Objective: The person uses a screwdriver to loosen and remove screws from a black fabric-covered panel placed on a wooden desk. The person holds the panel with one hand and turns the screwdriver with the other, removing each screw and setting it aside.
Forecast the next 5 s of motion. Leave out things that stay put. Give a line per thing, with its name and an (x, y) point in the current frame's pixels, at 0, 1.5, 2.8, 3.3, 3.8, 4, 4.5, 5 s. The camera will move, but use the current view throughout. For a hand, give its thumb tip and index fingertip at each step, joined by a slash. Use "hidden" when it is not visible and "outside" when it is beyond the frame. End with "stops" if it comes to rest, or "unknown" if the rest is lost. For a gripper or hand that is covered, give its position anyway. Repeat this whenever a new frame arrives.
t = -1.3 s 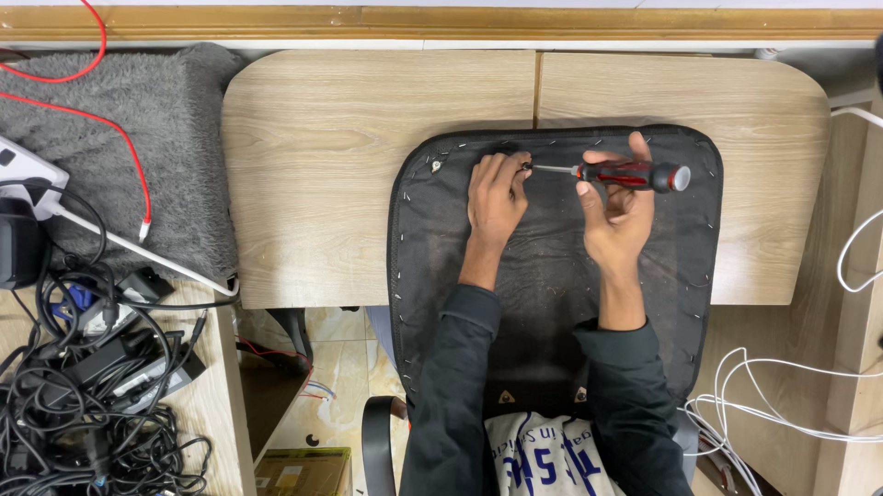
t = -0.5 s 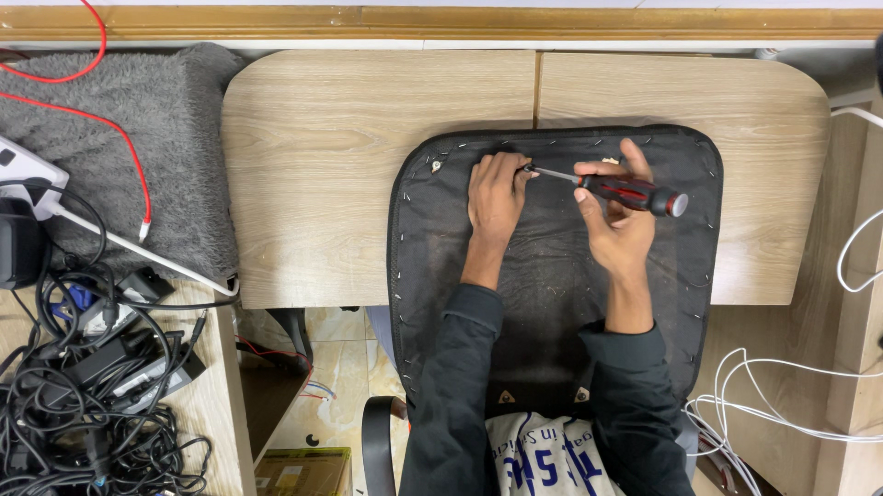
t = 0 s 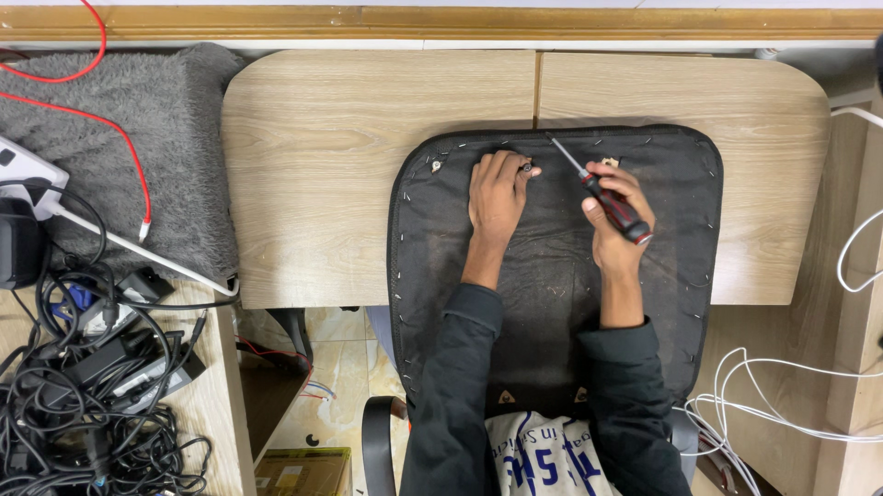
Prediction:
red and black screwdriver: (604, 196) (544, 224) (544, 224) (544, 224) (544, 224) (544, 215) (542, 223) (627, 175)
small dark screw: (527, 168) (528, 169) (528, 164) (529, 165) (518, 154) (515, 155) (518, 160) (521, 163)
left hand: (536, 165)/(526, 163) (517, 172)/(523, 161) (527, 172)/(522, 164) (527, 172)/(524, 163) (516, 160)/(516, 147) (512, 160)/(514, 139) (516, 158)/(519, 147) (515, 162)/(523, 147)
right hand: (579, 200)/(599, 184) (527, 174)/(530, 160) (528, 168)/(532, 155) (528, 171)/(529, 154) (546, 166)/(544, 151) (563, 199)/(540, 170) (537, 242)/(520, 228) (623, 170)/(636, 157)

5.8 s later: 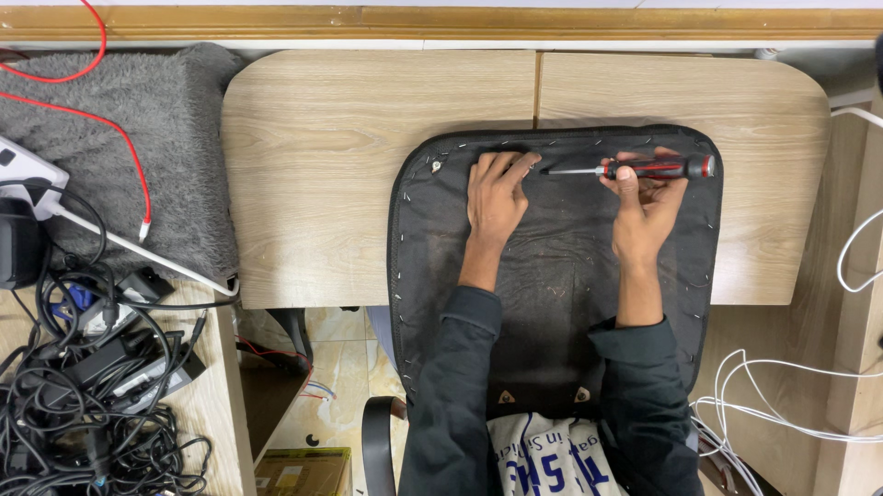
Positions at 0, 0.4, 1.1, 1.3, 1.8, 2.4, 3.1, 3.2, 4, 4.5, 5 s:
red and black screwdriver: (628, 169) (628, 173) (640, 166) (634, 170) (612, 167) (609, 167) (609, 161) (605, 158) (612, 168) stops
left hand: (517, 172)/(536, 156) (528, 165)/(529, 150) (522, 167)/(529, 157) (522, 170)/(535, 159) (534, 167)/(532, 159) stops
right hand: (623, 168)/(656, 148) (621, 174)/(655, 154) (627, 170)/(672, 136) (621, 175)/(665, 142) (584, 170)/(628, 145) (577, 169)/(620, 140) (581, 173)/(617, 133) (584, 173)/(621, 132) (573, 169)/(609, 148) (568, 175)/(610, 148) (579, 173)/(628, 139)

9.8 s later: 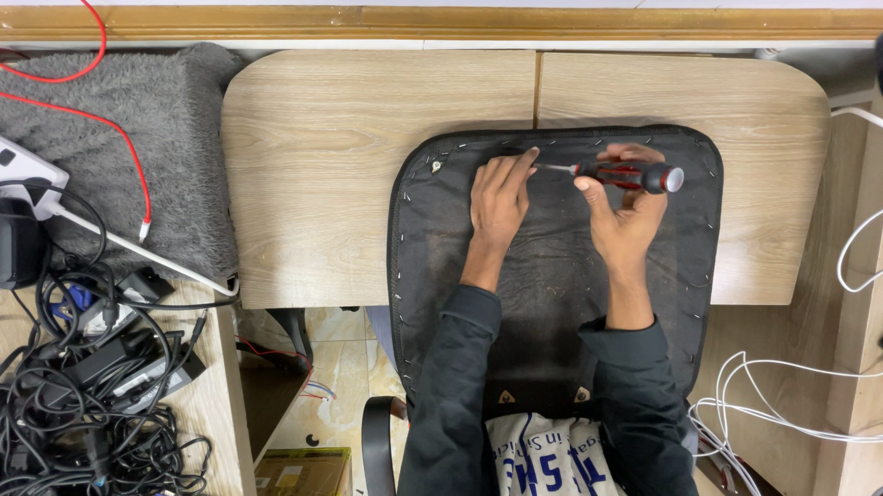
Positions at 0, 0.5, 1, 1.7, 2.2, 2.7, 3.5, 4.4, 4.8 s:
right hand: (579, 178)/(622, 150) (576, 174)/(622, 144) (577, 175)/(625, 145) (589, 184)/(628, 143) (586, 183)/(633, 140) (580, 182)/(619, 138) (581, 173)/(638, 140) (573, 181)/(611, 141) (581, 182)/(627, 137)

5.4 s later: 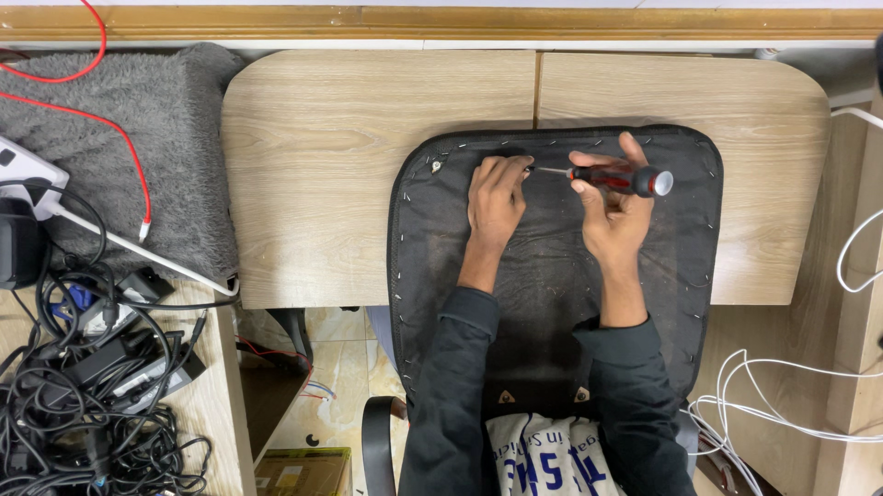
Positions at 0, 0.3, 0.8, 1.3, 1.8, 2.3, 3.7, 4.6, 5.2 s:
right hand: (574, 183)/(622, 138) (564, 183)/(618, 140) (577, 180)/(619, 149) (570, 179)/(607, 158) (565, 180)/(596, 159) (563, 179)/(594, 154) (574, 174)/(601, 138) (572, 181)/(628, 136) (572, 177)/(611, 136)

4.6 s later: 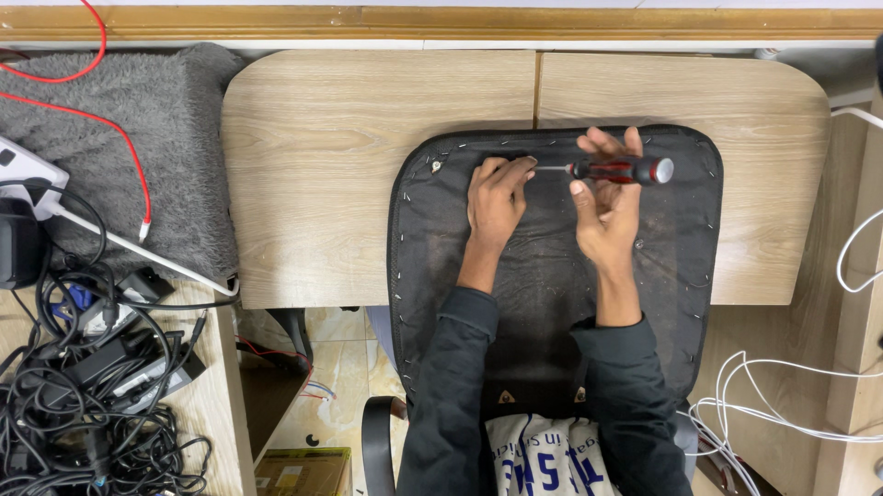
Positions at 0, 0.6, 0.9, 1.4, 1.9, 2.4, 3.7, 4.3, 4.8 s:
right hand: (573, 181)/(628, 136) (573, 176)/(611, 136) (562, 177)/(593, 147) (564, 176)/(592, 150) (564, 174)/(594, 149) (567, 177)/(589, 149) (574, 175)/(604, 134) (560, 177)/(588, 149) (561, 178)/(590, 144)

